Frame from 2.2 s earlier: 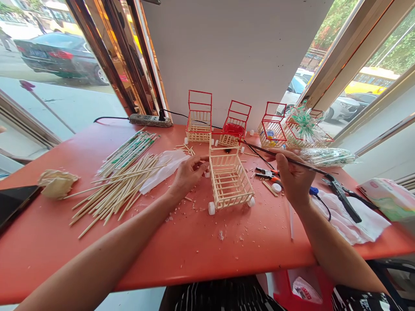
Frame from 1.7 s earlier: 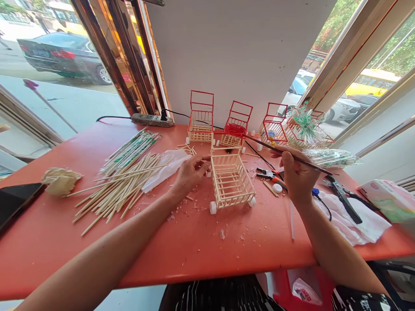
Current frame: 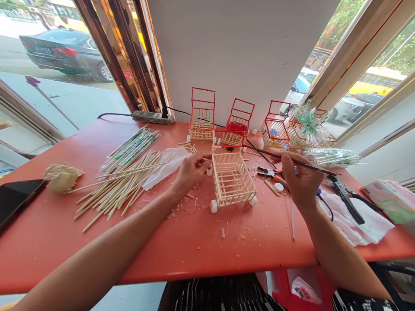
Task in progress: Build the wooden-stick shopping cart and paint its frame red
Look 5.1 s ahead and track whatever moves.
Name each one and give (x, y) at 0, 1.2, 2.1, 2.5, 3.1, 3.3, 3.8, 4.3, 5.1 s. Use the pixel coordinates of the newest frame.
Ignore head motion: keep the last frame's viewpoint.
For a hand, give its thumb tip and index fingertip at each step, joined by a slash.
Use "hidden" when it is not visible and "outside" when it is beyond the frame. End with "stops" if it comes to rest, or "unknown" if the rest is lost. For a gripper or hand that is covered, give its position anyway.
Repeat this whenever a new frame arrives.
long dark paintbrush: (295, 162) (290, 162) (292, 164) (296, 159) (294, 159) (292, 162) (286, 167) (261, 170) (254, 172)
right hand: (283, 156)/(273, 154) (280, 160)/(272, 157) (281, 159)/(272, 158) (288, 153)/(277, 154) (285, 155)/(276, 154) (282, 157)/(272, 156) (276, 162)/(268, 158) (258, 171)/(249, 168) (255, 175)/(244, 171)

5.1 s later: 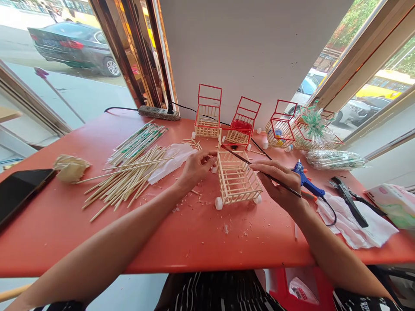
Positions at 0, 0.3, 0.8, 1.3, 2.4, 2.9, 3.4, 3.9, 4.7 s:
long dark paintbrush: (261, 170) (268, 168) (267, 167) (266, 167) (274, 142) (273, 134) (277, 133) (273, 137) (273, 137)
right hand: (261, 174)/(250, 169) (264, 169)/(255, 164) (264, 169)/(255, 161) (264, 168)/(255, 161) (268, 139)/(258, 144) (266, 130)/(255, 137) (269, 129)/(258, 131) (264, 133)/(252, 135) (264, 134)/(253, 136)

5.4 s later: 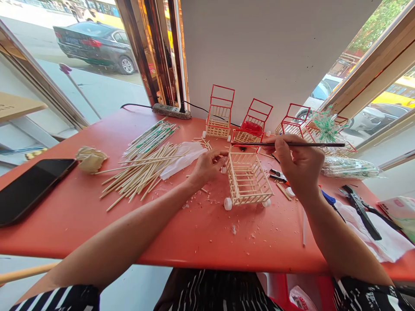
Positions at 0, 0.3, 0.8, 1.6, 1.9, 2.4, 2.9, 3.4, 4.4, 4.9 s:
long dark paintbrush: (288, 144) (290, 143) (290, 143) (316, 138) (320, 132) (292, 137) (296, 136) (299, 135) (244, 87) (238, 90)
wooden-stick shopping cart: (248, 178) (248, 178) (248, 178) (248, 178) (248, 178) (248, 178) (248, 178) (248, 178) (258, 183) (257, 182)
left hand: (227, 158)/(230, 158) (227, 158)/(230, 158) (227, 158)/(230, 158) (226, 158)/(230, 158) (226, 157)/(230, 157) (226, 158)/(229, 158) (226, 158)/(230, 159) (227, 158)/(230, 158) (233, 160)/(236, 162) (233, 162)/(237, 162)
right hand: (278, 140)/(266, 144) (282, 139)/(269, 140) (281, 139)/(268, 140) (300, 132)/(283, 137) (305, 128)/(292, 133) (281, 134)/(274, 137) (285, 133)/(276, 137) (288, 130)/(279, 135) (232, 99)/(240, 114) (228, 99)/(239, 111)

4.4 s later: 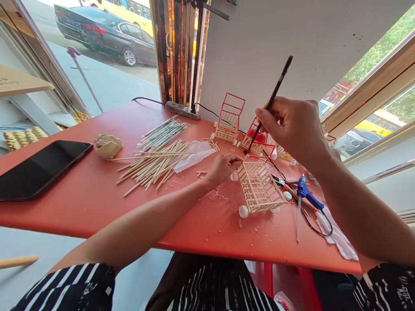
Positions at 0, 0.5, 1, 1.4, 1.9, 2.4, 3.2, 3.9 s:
long dark paintbrush: (269, 105) (262, 105) (274, 99) (299, 130) (306, 143) (284, 166) (291, 177) (294, 180)
right hand: (257, 111)/(261, 124) (253, 111)/(260, 122) (260, 104)/(265, 118) (285, 131)/(279, 139) (289, 143)/(282, 148) (273, 165)/(267, 166) (275, 172)/(271, 169) (279, 174)/(276, 171)

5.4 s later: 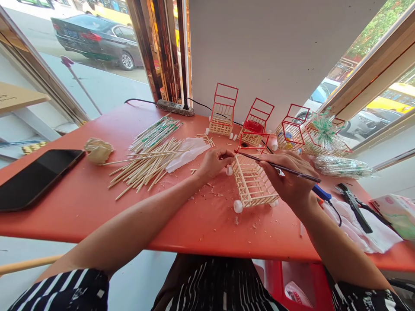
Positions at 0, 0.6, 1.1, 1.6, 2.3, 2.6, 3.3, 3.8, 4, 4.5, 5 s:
long dark paintbrush: (279, 167) (314, 169) (346, 150) (286, 121) (287, 120) (286, 121) (300, 153) (286, 159) (288, 162) (285, 170) (288, 176)
left hand: (235, 159)/(233, 160) (234, 159)/(234, 159) (236, 160)/(233, 160) (235, 161)/(233, 160) (236, 161)/(233, 160) (235, 162)/(234, 161) (223, 164)/(232, 158) (220, 161)/(230, 156) (220, 161)/(230, 156) (223, 163)/(233, 159) (226, 162)/(234, 161)
right hand: (261, 162)/(259, 163) (295, 161)/(290, 157) (335, 146)/(329, 145) (277, 121)/(275, 123) (279, 122)/(276, 123) (282, 121)/(280, 122) (301, 150)/(295, 152) (281, 157)/(277, 157) (282, 160)/(278, 158) (275, 169)/(270, 162) (273, 173)/(268, 167)

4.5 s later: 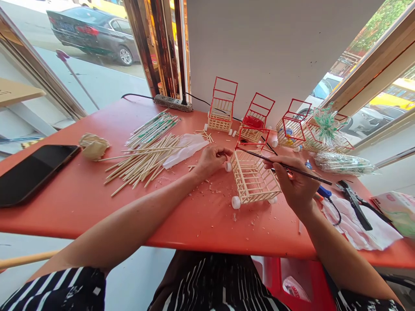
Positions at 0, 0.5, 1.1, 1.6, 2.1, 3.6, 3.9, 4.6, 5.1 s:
long dark paintbrush: (285, 166) (287, 171) (284, 153) (247, 124) (258, 105) (294, 123) (292, 125) (293, 141) (297, 142)
left hand: (222, 159)/(232, 156) (225, 159)/(232, 158) (225, 159)/(234, 157) (222, 157)/(232, 153) (222, 157)/(233, 153) (233, 156)/(234, 156) stops
right hand: (274, 165)/(269, 158) (272, 169)/(267, 163) (263, 150)/(258, 150) (237, 131)/(241, 133) (242, 114)/(248, 120) (270, 127)/(265, 126) (270, 129)/(265, 124) (271, 139)/(268, 142) (275, 139)/(270, 142)

